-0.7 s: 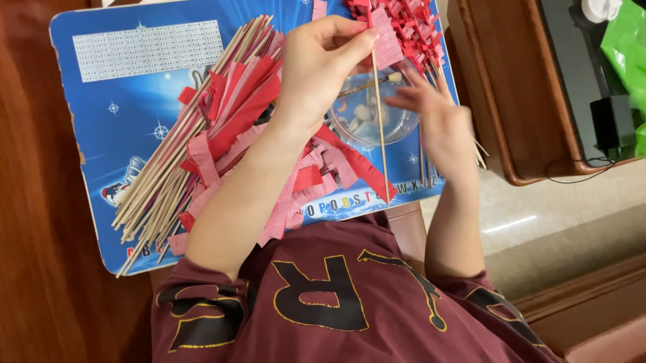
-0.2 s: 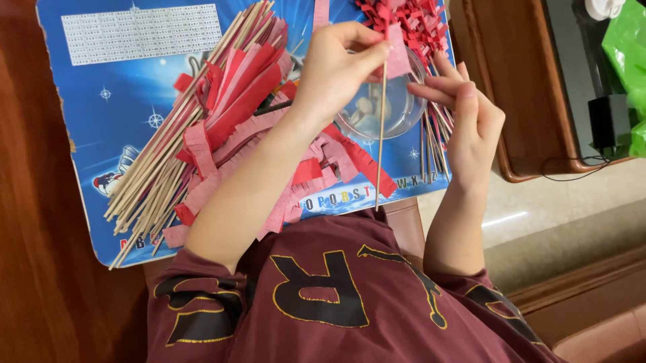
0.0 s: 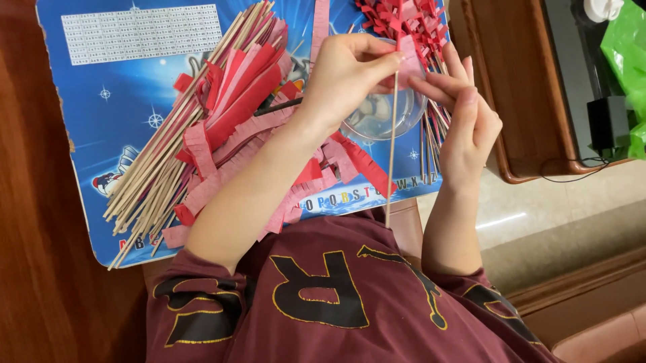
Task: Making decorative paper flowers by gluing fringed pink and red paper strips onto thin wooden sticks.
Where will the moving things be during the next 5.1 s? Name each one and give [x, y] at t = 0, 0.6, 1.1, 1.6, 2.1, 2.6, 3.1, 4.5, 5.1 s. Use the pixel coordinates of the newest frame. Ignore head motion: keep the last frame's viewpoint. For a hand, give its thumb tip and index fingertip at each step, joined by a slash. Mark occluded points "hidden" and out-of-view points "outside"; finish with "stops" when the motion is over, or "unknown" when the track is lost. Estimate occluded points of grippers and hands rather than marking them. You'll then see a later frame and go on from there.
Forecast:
wooden stick with pink and red fringed paper: [397, 85] [393, 69] [410, 64] [421, 72] [437, 89] [440, 89] [435, 75] [443, 83] [439, 84]
left hand: [398, 52]/[399, 50] [387, 34]/[391, 32] [396, 28]/[408, 22] [412, 47]/[430, 43] [434, 78]/[452, 80] [441, 96]/[452, 94] [431, 72]/[447, 69] [435, 90]/[448, 85] [441, 98]/[441, 89]
right hand: [474, 86]/[431, 74] [426, 101]/[418, 91] [415, 106]/[416, 96] [424, 116]/[424, 103] [441, 127]/[424, 121] [443, 134]/[423, 136] [423, 122]/[412, 116] [496, 133]/[481, 113] [513, 131]/[484, 112]

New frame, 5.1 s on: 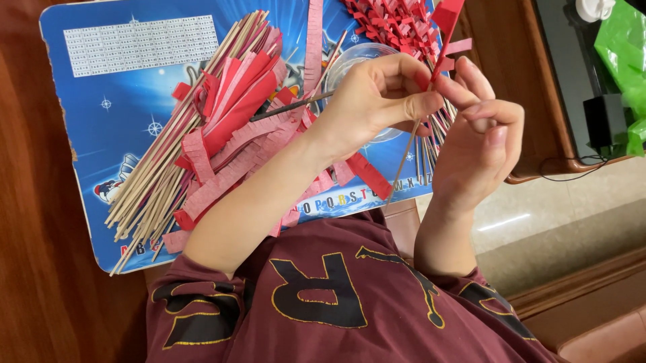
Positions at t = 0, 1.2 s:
wooden stick with pink and red fringed paper: [430, 85] [447, 73]
left hand: [433, 98]/[433, 90] [439, 110]/[430, 104]
right hand: [502, 129]/[474, 111] outside

